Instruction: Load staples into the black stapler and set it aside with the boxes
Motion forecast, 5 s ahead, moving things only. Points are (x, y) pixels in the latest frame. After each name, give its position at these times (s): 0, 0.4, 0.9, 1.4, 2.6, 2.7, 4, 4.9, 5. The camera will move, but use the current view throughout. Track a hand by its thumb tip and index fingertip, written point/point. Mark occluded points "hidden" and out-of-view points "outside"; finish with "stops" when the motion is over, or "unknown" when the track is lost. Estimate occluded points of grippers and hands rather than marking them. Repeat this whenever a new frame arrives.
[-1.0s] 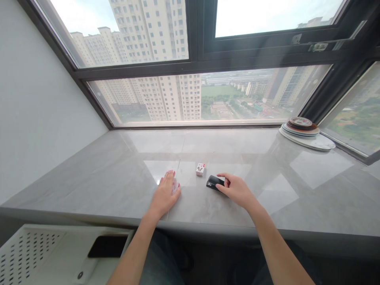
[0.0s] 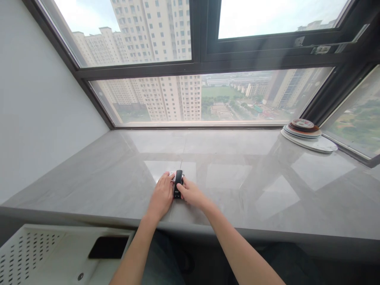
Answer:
black stapler: (178, 184) (172, 180) (173, 180) (173, 180) (173, 180) (173, 180) (173, 180) (211, 182) (211, 182)
left hand: (173, 183)/(177, 174) (165, 179)/(170, 171) (197, 192)/(200, 181) (210, 198)/(209, 183) unknown
right hand: (177, 184)/(177, 181) (171, 181)/(171, 180) (225, 185)/(224, 174) (226, 197)/(225, 182) unknown

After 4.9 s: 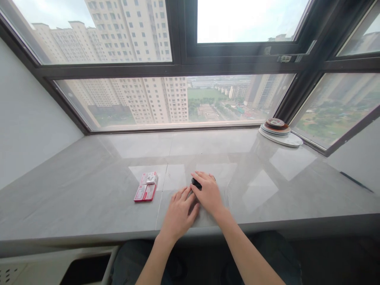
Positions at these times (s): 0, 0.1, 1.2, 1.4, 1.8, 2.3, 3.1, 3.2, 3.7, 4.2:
black stapler: (197, 184) (197, 183) (208, 180) (208, 180) (208, 180) (208, 180) (208, 180) (208, 180) (210, 182) (211, 186)
red staple box: (150, 192) (150, 192) (172, 197) (199, 200) (205, 199) (201, 199) (209, 199) (208, 200) stops
silver strip of staples: hidden hidden hidden hidden hidden hidden (216, 196) (214, 198) (210, 196) (200, 190)
left hand: (195, 203)/(199, 192) (197, 203)/(200, 190) (172, 204)/(176, 197) (198, 205)/(199, 194) (198, 205)/(199, 194) (197, 205)/(197, 189) (195, 198)/(196, 193) (199, 199)/(200, 195) (195, 192)/(193, 185) (197, 197)/(196, 190)
right hand: (194, 185)/(191, 174) (195, 183)/(193, 173) (218, 202)/(216, 200) (208, 196)/(208, 201) (213, 194)/(217, 202) (205, 196)/(204, 198) (221, 201)/(216, 192) (217, 203)/(213, 195) (210, 196)/(208, 196) (204, 191)/(200, 188)

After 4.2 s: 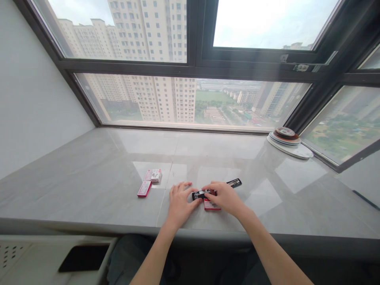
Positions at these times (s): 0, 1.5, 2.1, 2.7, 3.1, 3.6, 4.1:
red staple box: (144, 188) (144, 188) (144, 188) (148, 191) (187, 200) (206, 201) (205, 202)
red staple box: (148, 176) (148, 176) (148, 176) (148, 176) (148, 176) (148, 176) (149, 187)
left hand: (200, 199)/(199, 192) (197, 208)/(215, 202) (200, 213)/(206, 188) (150, 191)/(148, 183) (189, 208)/(190, 192) (208, 210)/(207, 188) (151, 194)/(154, 181)
right hand: (208, 194)/(204, 191) (217, 187)/(221, 185) (216, 197)/(213, 190) stops

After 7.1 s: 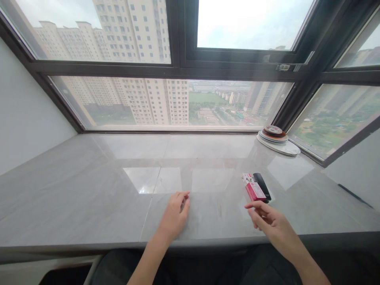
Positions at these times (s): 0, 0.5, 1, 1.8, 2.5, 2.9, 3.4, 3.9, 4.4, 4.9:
black stapler: (262, 187) (262, 187) (262, 187) (262, 187) (262, 187) (262, 187) (258, 184) (189, 191) (214, 197) (213, 196)
red staple box: (255, 197) (255, 197) (255, 197) (255, 197) (255, 197) (255, 197) (255, 200) (214, 201) (176, 201) (176, 201)
red staple box: (255, 194) (255, 194) (255, 194) (255, 194) (255, 194) (255, 194) (255, 197) (205, 194) (156, 192) (147, 187)
red staple box: (256, 190) (256, 190) (256, 190) (256, 190) (256, 190) (256, 190) (256, 192) (177, 197) (154, 189) (136, 204)
small white patterned box: (248, 179) (248, 179) (248, 179) (248, 179) (248, 179) (248, 179) (246, 180) (178, 186) (174, 185) (174, 185)
left hand: (189, 199)/(192, 191) (179, 205)/(176, 189) (179, 206)/(177, 190) (191, 208)/(187, 190) unknown
right hand: (253, 210)/(247, 201) (207, 206)/(207, 190) (206, 206)/(207, 189) unknown

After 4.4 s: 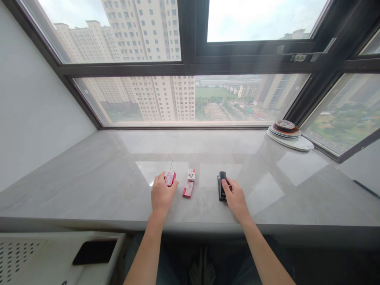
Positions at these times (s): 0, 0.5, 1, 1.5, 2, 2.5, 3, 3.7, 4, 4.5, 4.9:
black stapler: (223, 186) (222, 186) (221, 186) (213, 187) (214, 186) (219, 187) (219, 185) (218, 185) (218, 185) (218, 185) (210, 185)
red staple box: (188, 189) (188, 189) (193, 183) (211, 201) (211, 201) (208, 202) (207, 203) (198, 204) (206, 203) (209, 203) (210, 203)
red staple box: (171, 180) (163, 176) stops
red staple box: (169, 177) (154, 189) (154, 193) stops
left hand: (174, 180)/(167, 171) (158, 187)/(153, 186) (196, 189)/(191, 177) (207, 209)/(209, 194) (204, 210)/(203, 194) (205, 209)/(205, 200) (201, 209)/(202, 199) (198, 209)/(200, 196) (195, 206)/(194, 200) (202, 199)/(203, 197) (204, 199)/(205, 192)
right hand: (225, 181)/(223, 180) (225, 181)/(222, 180) (219, 184)/(223, 178) (217, 189)/(211, 180) (231, 176)/(228, 175) (216, 197)/(219, 206) (211, 189)/(209, 190) (200, 204)/(201, 208) (216, 198)/(218, 203) (228, 195)/(231, 197) (217, 180)/(217, 176)

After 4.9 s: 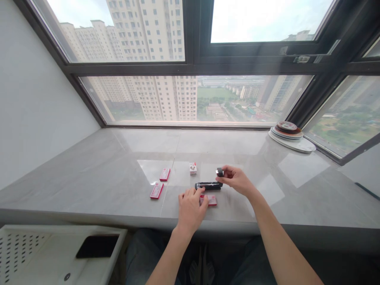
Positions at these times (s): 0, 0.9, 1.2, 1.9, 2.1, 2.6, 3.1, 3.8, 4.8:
black stapler: (211, 183) (206, 184) (206, 183) (210, 187) (191, 186) (162, 179) stops
red staple box: (211, 200) (167, 190) (169, 187) hidden hidden hidden (153, 186) stops
red staple box: (165, 173) (165, 173) (167, 174) (183, 172) (177, 176) hidden hidden (151, 173) (151, 173)
red staple box: (157, 190) (160, 188) hidden hidden hidden hidden hidden (146, 185) (146, 185)
small white patterned box: (193, 168) (193, 168) (193, 168) (191, 173) (185, 177) (156, 172) stops
left hand: (205, 196)/(206, 190) (170, 189)/(164, 183) (172, 185)/(166, 170) (194, 182)/(196, 171) (186, 187)/(188, 176) (155, 178)/(160, 171) (149, 178)/(155, 170) (203, 194)/(203, 180) (204, 196)/(204, 183)
right hand: (218, 178)/(219, 175) (208, 185)/(209, 182) (209, 185)/(209, 182) (210, 182)/(206, 186) (194, 184)/(190, 183) (161, 180)/(160, 179) (179, 178)/(181, 171) unknown

